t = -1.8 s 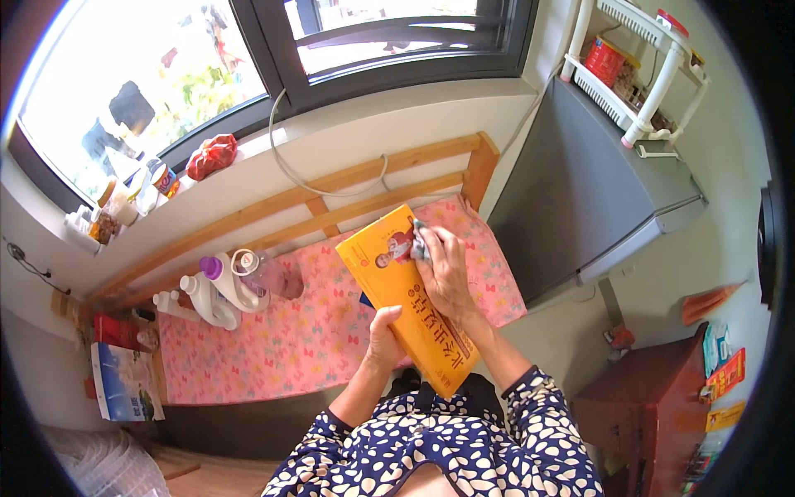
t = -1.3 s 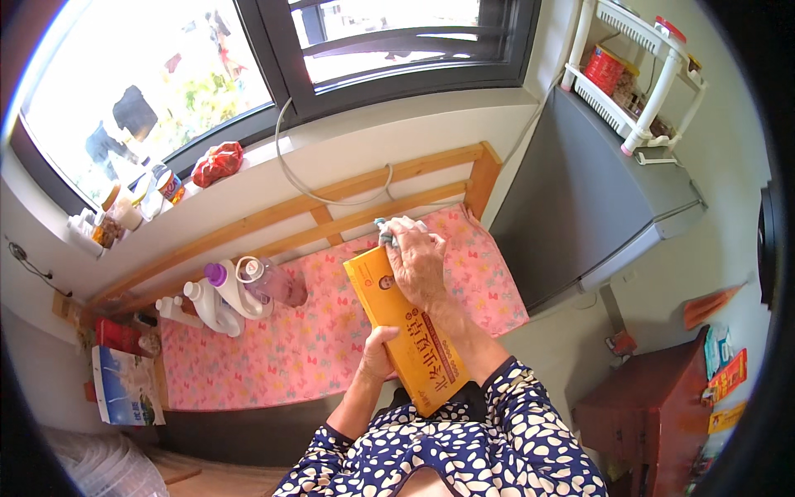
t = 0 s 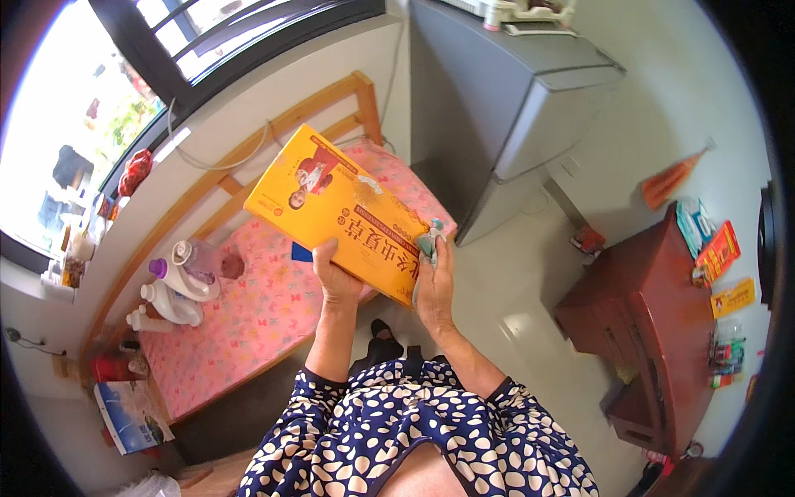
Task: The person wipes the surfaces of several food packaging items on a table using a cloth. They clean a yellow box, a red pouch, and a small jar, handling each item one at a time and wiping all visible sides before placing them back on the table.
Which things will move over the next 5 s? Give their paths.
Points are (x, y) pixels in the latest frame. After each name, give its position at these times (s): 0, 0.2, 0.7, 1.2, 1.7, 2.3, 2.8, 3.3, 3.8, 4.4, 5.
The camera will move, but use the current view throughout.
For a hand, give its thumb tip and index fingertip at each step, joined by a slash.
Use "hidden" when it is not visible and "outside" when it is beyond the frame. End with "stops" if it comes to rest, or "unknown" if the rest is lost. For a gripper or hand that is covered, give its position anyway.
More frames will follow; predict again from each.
yellow cardboard box: (348, 220) (397, 228) (542, 280) (572, 275) (565, 262) (564, 253) (547, 237) (493, 228) (436, 189) (387, 174) (394, 173)
gray and teal cloth: (430, 241) (478, 272) (602, 295) (604, 267) (579, 222) (534, 258) (578, 230) (477, 214) (422, 138) (434, 93) (415, 114)
left hand: (328, 239)/(336, 207) (379, 245)/(387, 212) (481, 231)/(497, 232) (532, 257)/(531, 237) (519, 260)/(519, 232) (517, 243)/(515, 227) (499, 250)/(494, 233) (443, 262)/(431, 245) (378, 218)/(371, 205) (338, 199)/(332, 185) (323, 196)/(329, 187)
right hand: (422, 258)/(439, 237) (476, 273)/(484, 251) (598, 301)/(605, 280) (588, 282)/(614, 257) (573, 238)/(591, 222) (517, 283)/(546, 259) (569, 250)/(584, 230) (487, 238)/(481, 212) (428, 166)/(425, 138) (443, 109)/(444, 89) (423, 138)/(421, 110)

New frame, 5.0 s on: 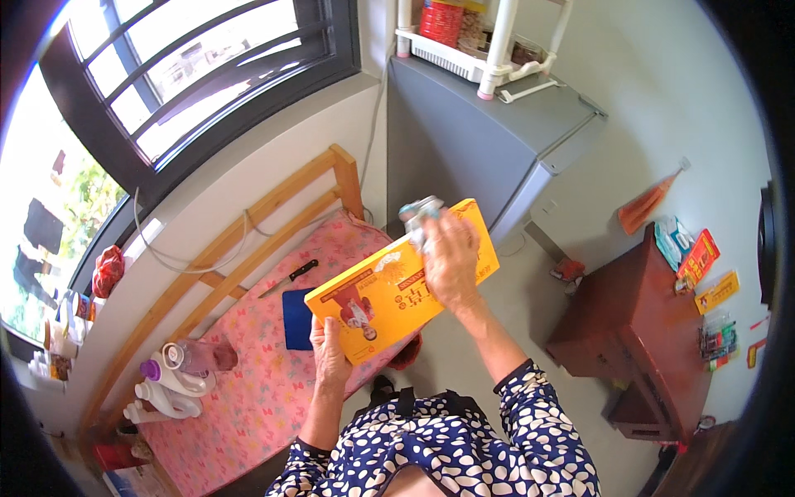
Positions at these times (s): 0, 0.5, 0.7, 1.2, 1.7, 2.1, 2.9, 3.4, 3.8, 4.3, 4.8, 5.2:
yellow cardboard box: (401, 282) (388, 273) (407, 257) (392, 274) (348, 288) (376, 307) (367, 260) (389, 280) (392, 304) (399, 301) (403, 336) (440, 350)
gray and teal cloth: (421, 219) (471, 235) (455, 257) (433, 276) (372, 334) (354, 241) (466, 251) (497, 261) (410, 235) (439, 254) (412, 283) (457, 243)
left hand: (331, 316)/(334, 301) (317, 310)/(324, 291) (343, 304)/(342, 286) (313, 315)/(347, 292) (348, 322)/(339, 307) (353, 336)/(355, 319) (378, 284)/(368, 273) (372, 314)/(375, 306) (378, 352)/(376, 331) (392, 347)/(357, 304) (398, 326)/(409, 310) (414, 342)/(433, 323)
right hand: (430, 243)/(429, 217) (466, 257)/(477, 231) (442, 275)/(462, 251) (427, 298)/(430, 264) (398, 350)/(382, 332) (371, 269)/(360, 239) (457, 280)/(475, 249) (509, 270)/(502, 247) (427, 250)/(420, 218) (418, 278)/(418, 256) (403, 311)/(420, 269) (455, 259)/(456, 232)

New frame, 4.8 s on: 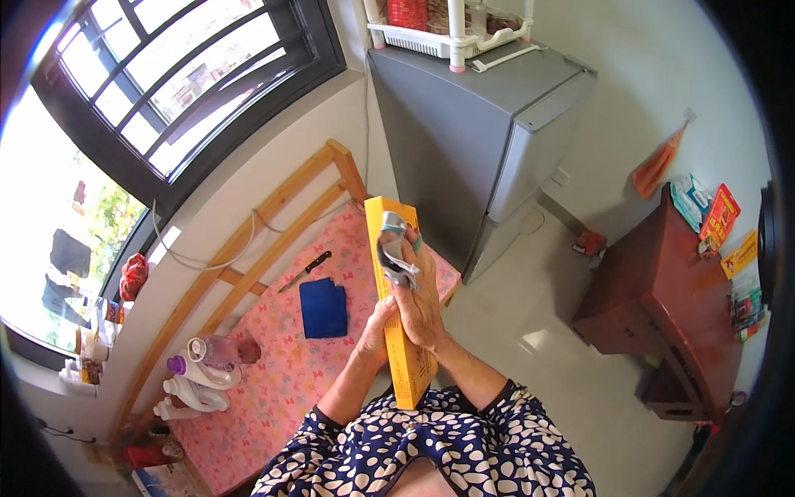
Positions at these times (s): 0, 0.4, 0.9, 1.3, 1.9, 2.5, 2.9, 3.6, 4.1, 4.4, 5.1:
yellow cardboard box: (400, 308) (443, 323) (530, 317) (597, 337) (614, 319) (613, 329) (665, 317) (710, 342) (694, 312) (696, 305) (700, 307)
gray and teal cloth: (396, 251) (446, 212) (477, 367) (606, 260) (574, 299) (635, 252) (622, 339) (721, 384) (709, 346) (715, 331) (714, 321)
left hand: (390, 296)/(408, 283) (406, 311)/(432, 295) (466, 292)/(510, 281) (549, 300)/(569, 292) (584, 276)/(610, 294) (602, 277)/(618, 292) (645, 274)/(657, 291) (691, 304)/(681, 286) (680, 284)/(673, 286) (677, 282)/(670, 282) (671, 282)/(670, 267)
right hand: (389, 278)/(404, 237) (443, 227)/(445, 202) (485, 397)/(480, 367) (591, 289)/(601, 258) (571, 324)/(586, 290) (626, 268)/(636, 257) (605, 372)/(632, 340) (712, 383)/(716, 378) (705, 344)/(706, 344) (714, 330)/(713, 334) (718, 324)/(716, 324)

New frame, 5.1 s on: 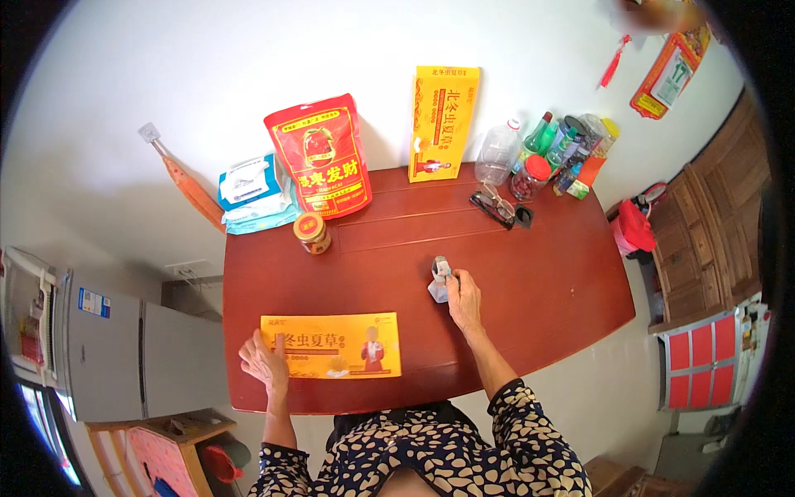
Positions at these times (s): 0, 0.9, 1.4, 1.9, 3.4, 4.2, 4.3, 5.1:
gray and teal cloth: (440, 278) (446, 278) (490, 275) (510, 292) (493, 288) (544, 285) (500, 281) (496, 266)
yellow cardboard box: (442, 125) (440, 123) (468, 177) (502, 304) (510, 323) (503, 317) (504, 312) (501, 305)
left hand: (279, 339)/(256, 332) (426, 123)/(405, 110) (454, 185)/(437, 170) (424, 288)/(453, 284) (438, 320)/(446, 315) (448, 316)/(453, 320) (445, 315)/(450, 321) (443, 300)/(453, 300)
right hand: (450, 278)/(452, 274) (451, 290)/(458, 279) (501, 275)/(503, 272) (513, 305)/(521, 297) (490, 304)/(498, 285) (533, 303)/(543, 285) (494, 302)/(501, 283) (501, 278)/(502, 261)

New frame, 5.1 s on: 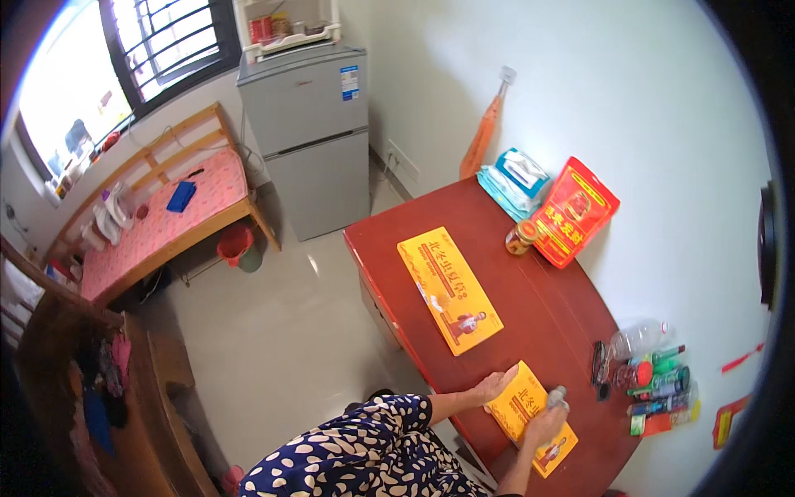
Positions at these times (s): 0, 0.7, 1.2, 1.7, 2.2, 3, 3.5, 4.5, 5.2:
gray and teal cloth: (556, 398) (553, 448) (497, 388) (570, 395) (530, 369) (560, 413) (546, 454) (498, 374) (535, 385)
yellow cardboard box: (530, 419) (533, 419) (519, 405) (518, 399) (523, 401) (536, 414) (515, 423) stops
left hand: (515, 370)/(513, 382) (517, 389)/(508, 392) (492, 374)/(491, 377) (483, 369)/(482, 373) (498, 382)/(492, 375) (493, 400)/(497, 389) (468, 394)/(491, 384) (476, 394)/(482, 371) (477, 392)/(480, 374)
right hand: (549, 407)/(562, 400) (537, 457)/(552, 453) (493, 407)/(502, 392) (561, 403)/(568, 399) (530, 384)/(533, 372) (561, 423)/(569, 414) (548, 460)/(553, 457) (483, 389)/(499, 377) (528, 387)/(538, 384)

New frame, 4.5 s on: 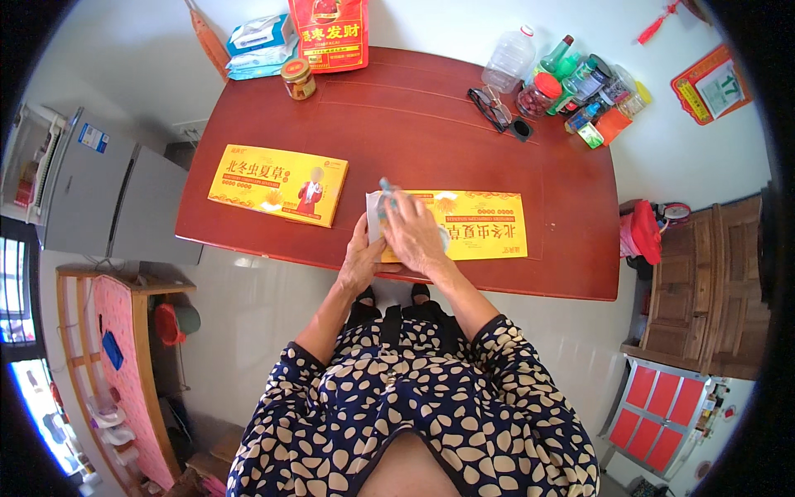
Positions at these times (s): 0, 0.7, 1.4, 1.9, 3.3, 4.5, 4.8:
gray and teal cloth: (389, 201) (436, 177) (493, 184) (521, 270) (427, 182) (516, 216) (504, 208)
yellow cardboard box: (450, 226) (448, 224) (447, 228) (446, 232) (448, 229) (463, 192) (452, 173)
left hand: (386, 238)/(374, 212) (389, 234)/(378, 215) (380, 236)/(374, 217) (383, 234)/(377, 213) (397, 234)/(381, 218) (399, 165)/(383, 148) (440, 165)/(428, 156)
right hand: (390, 226)/(392, 203) (432, 184)/(440, 174) (486, 208)/(494, 193) (526, 257)/(523, 248) (435, 201)/(433, 191) (506, 212)/(504, 198) (504, 193)/(499, 183)

